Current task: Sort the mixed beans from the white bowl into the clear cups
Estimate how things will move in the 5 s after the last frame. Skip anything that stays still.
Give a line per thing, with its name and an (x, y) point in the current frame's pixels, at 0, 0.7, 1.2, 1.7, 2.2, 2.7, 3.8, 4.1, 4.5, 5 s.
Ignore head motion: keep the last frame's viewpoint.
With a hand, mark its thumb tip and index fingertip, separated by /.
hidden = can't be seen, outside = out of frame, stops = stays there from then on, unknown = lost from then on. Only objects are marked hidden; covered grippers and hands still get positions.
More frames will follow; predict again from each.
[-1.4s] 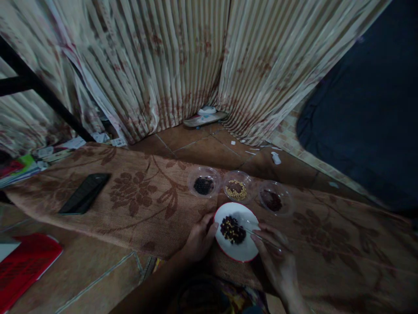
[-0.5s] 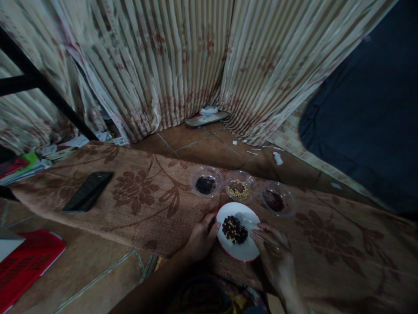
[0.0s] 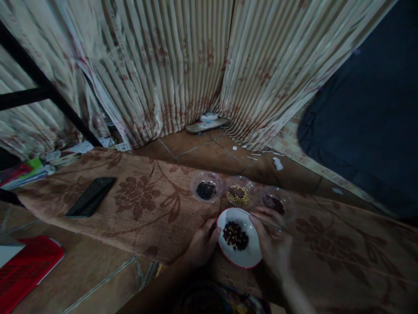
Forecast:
metal tweezers: (263, 222) (272, 236) (264, 240) (260, 241) (267, 235) (262, 240) (261, 242) (261, 243) (269, 237) (273, 219)
right hand: (254, 219)/(251, 215) (266, 236)/(265, 232) (259, 242)/(257, 238) (255, 241)/(253, 237) (261, 237)/(259, 233) (255, 240)/(253, 237) (256, 241)/(254, 238) (257, 242)/(254, 238) (263, 235)/(261, 232) (267, 220)/(265, 217)

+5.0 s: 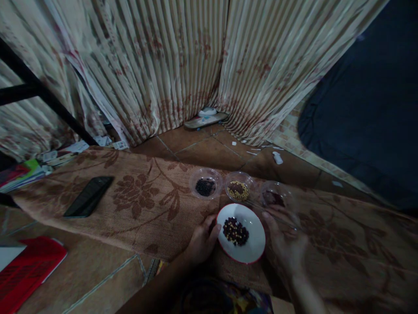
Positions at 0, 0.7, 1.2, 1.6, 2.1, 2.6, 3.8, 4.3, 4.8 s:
metal tweezers: (274, 215) (259, 236) (259, 235) (259, 235) (259, 236) (308, 218) (267, 240) stops
right hand: (268, 216)/(266, 213) (256, 235)/(253, 231) (254, 234)/(252, 230) (253, 235)/(251, 231) (255, 236)/(253, 232) (304, 218)/(301, 216) (261, 241)/(259, 237) (261, 242)/(259, 237) (264, 243)/(262, 239)

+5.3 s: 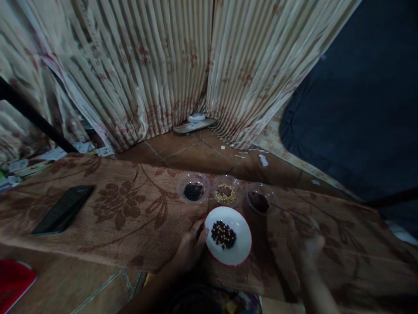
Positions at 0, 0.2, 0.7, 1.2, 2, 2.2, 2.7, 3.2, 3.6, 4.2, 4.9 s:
metal tweezers: (293, 217) (292, 218) (289, 219) (279, 237) (276, 236) (255, 236) (236, 230) (243, 236) (242, 236) (259, 230) (288, 219)
right hand: (288, 215)/(288, 215) (286, 215)/(286, 216) (285, 218)/(283, 217) (281, 234)/(279, 230) (276, 239)/(276, 236) (255, 238)/(253, 235) (233, 231)/(231, 228) (239, 237)/(235, 235) (240, 237)/(236, 234) (261, 228)/(260, 225) (280, 217)/(283, 219)

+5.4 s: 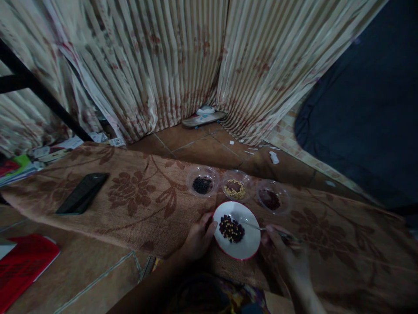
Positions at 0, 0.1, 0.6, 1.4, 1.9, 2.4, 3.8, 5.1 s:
metal tweezers: (269, 231) (267, 230) (261, 232) (250, 230) (245, 229) (245, 229) (244, 230) (224, 189)
right hand: (267, 228)/(265, 228) (264, 230)/(263, 226) (256, 232)/(256, 229) (245, 231)/(243, 228) (241, 230)/(239, 228) (242, 230)/(239, 228) (240, 232)/(237, 230) (225, 190)/(222, 190)

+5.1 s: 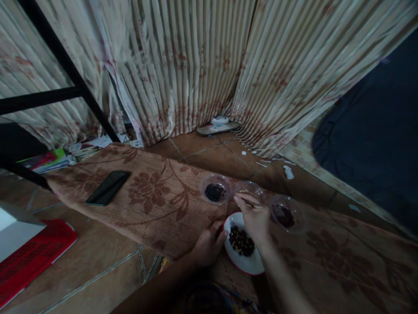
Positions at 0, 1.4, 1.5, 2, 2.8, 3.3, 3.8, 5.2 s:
metal tweezers: (239, 198) (251, 240) (251, 240) (252, 241) (234, 198) (236, 199) (240, 202) (276, 252)
right hand: (240, 199)/(237, 199) (247, 242)/(243, 237) (247, 242)/(243, 236) (248, 242)/(243, 237) (234, 198)/(231, 196) (235, 198)/(232, 197) (238, 201)/(236, 199) (272, 253)/(272, 248)

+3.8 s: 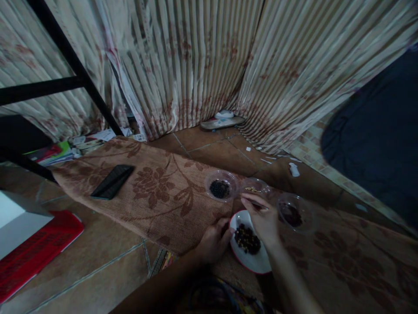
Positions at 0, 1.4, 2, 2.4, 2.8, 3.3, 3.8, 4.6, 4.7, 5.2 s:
metal tweezers: (247, 199) (283, 251) (284, 254) (285, 255) (286, 254) (326, 247) (331, 241) (286, 248) (281, 249) (282, 249)
right hand: (245, 199)/(242, 196) (279, 251)/(278, 246) (279, 255)/(276, 252) (279, 256)/(277, 254) (281, 255)/(279, 254) (316, 243)/(317, 244) (323, 238)/(325, 238) unknown

